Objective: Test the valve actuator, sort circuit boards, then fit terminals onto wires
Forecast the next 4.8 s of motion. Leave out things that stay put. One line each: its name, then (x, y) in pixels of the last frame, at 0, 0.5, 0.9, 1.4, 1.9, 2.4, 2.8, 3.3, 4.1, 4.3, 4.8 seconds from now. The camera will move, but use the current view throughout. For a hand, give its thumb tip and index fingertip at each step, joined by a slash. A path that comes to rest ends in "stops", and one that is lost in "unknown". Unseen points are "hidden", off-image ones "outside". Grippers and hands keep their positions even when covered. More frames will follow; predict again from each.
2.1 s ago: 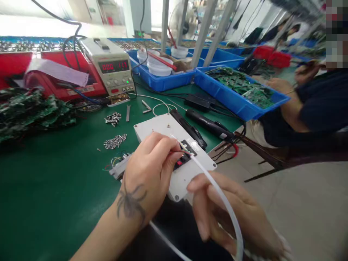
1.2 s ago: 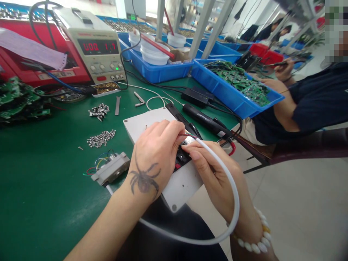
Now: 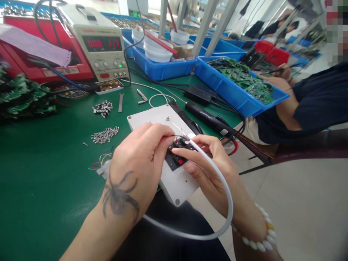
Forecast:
white actuator cable: (226, 226) (224, 228) (226, 225) (237, 235) (236, 235) (237, 231) (238, 231) (236, 229) (237, 227) (237, 228) (241, 228)
left hand: (169, 136)/(175, 139) (169, 142)/(172, 146) (170, 143)/(171, 148) (173, 149)/(176, 152) (177, 145)/(177, 149) (180, 144)/(179, 147) (184, 143)/(178, 146) (180, 144)/(179, 151) (188, 151)/(188, 161) (182, 150)/(186, 152) (189, 148)/(191, 154)
right hand: (185, 162)/(175, 149) (186, 160)/(180, 146) (188, 139)/(183, 139) (180, 147)/(178, 157) (185, 147)/(182, 150) (185, 147)/(182, 150) (187, 147)/(186, 152) (187, 145)/(185, 145) (188, 144)/(182, 142) (186, 146)/(180, 146) (201, 144)/(192, 140)

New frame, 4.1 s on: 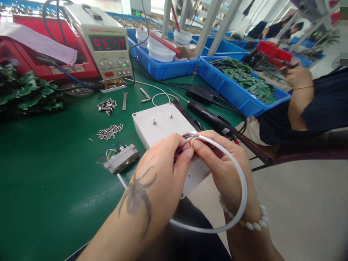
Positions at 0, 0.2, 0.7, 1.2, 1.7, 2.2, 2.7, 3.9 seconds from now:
white actuator cable: (238, 217) (238, 217) (241, 218) (233, 213) (233, 213) (234, 215) (234, 217) (236, 221)
left hand: (191, 148)/(191, 157) (186, 146)/(189, 148) (192, 144)/(194, 150) (193, 136)/(192, 142) (195, 136)/(193, 141) (191, 138)/(191, 145) (187, 139)/(187, 143) (176, 144)/(178, 151)
right hand: (191, 141)/(185, 139) (190, 142)/(183, 142) (204, 141)/(195, 137) (205, 155)/(196, 155) (206, 154)/(195, 155) (204, 159)/(194, 152) (201, 160)/(191, 158) (195, 166)/(183, 160)

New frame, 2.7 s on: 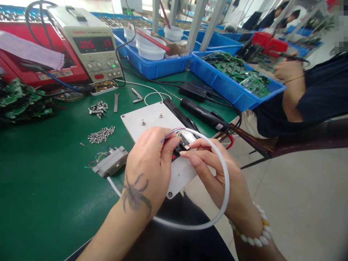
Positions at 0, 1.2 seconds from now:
left hand: (175, 137)/(175, 142) (164, 143)/(166, 150)
right hand: (191, 157)/(181, 156) (185, 164)/(173, 159)

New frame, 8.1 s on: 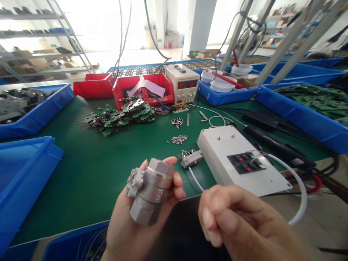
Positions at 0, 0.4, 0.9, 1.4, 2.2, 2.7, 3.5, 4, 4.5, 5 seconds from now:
grey valve actuator: (191, 159) (191, 159) (191, 159) (189, 158) (186, 173) (179, 175) (190, 171) (169, 162) (179, 162) (180, 162)
white actuator cable: (299, 215) (299, 215) (299, 215) (299, 215) (286, 212) (266, 213) (275, 212) (262, 240) (249, 220) (250, 226)
steel ball valve body: (151, 192) (157, 191) (202, 177) (241, 186) (211, 204) (194, 211) (201, 209) (175, 172) (184, 173) (184, 173)
left hand: (152, 163)/(174, 161) (156, 164)/(177, 162) (233, 178)/(204, 152) (206, 156)/(194, 150) (186, 188)/(166, 161) (165, 178)/(159, 165) (216, 253)/(170, 161) (170, 172)/(165, 158) (180, 174)/(173, 157) (181, 174)/(173, 157)

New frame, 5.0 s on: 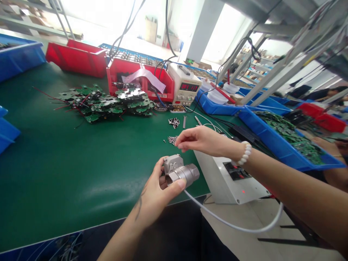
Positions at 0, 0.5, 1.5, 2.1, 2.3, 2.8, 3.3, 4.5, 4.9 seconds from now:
grey valve actuator: (173, 163) (171, 165) (172, 163) (169, 165) (169, 165) (167, 168) (173, 164) (146, 160) (135, 157)
white actuator cable: (247, 231) (245, 229) (236, 229) (239, 225) (237, 224) (236, 227) (234, 229) (229, 201) (201, 216)
steel ball valve body: (183, 175) (184, 177) (183, 176) (182, 179) (183, 178) (181, 179) (182, 178) (158, 155) (146, 155)
small screw: (176, 146) (177, 164) hidden hidden hidden hidden hidden hidden hidden
left hand: (184, 177)/(171, 157) (184, 179)/(172, 158) (184, 179)/(173, 158) (184, 181)/(172, 158) (184, 181)/(171, 157) (185, 182)/(176, 158) (184, 180)/(173, 158) (144, 154)/(159, 145) (133, 155)/(144, 145)
right hand: (180, 145)/(176, 147) (181, 162)/(179, 167) (164, 142)/(160, 141) (177, 164)/(178, 169) (175, 164)/(176, 170) (177, 164)/(177, 170) (161, 143)/(157, 144) (167, 169)/(161, 175) (166, 160)/(162, 159)

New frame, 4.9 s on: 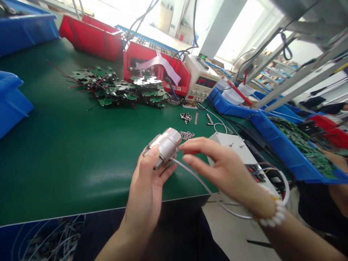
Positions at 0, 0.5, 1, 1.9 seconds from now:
grey valve actuator: (154, 146) (151, 142) (151, 142) (194, 169)
white actuator cable: (239, 216) (233, 209) (235, 211) (266, 241)
steel ball valve body: (166, 146) (162, 147) (160, 147) (200, 163)
left hand: (155, 144)/(162, 136) (157, 149)/(154, 137) (154, 148)/(155, 138) (187, 157)/(199, 149)
right hand: (186, 153)/(181, 152) (185, 137)/(183, 138) (183, 144)/(178, 144) (211, 180)/(210, 179)

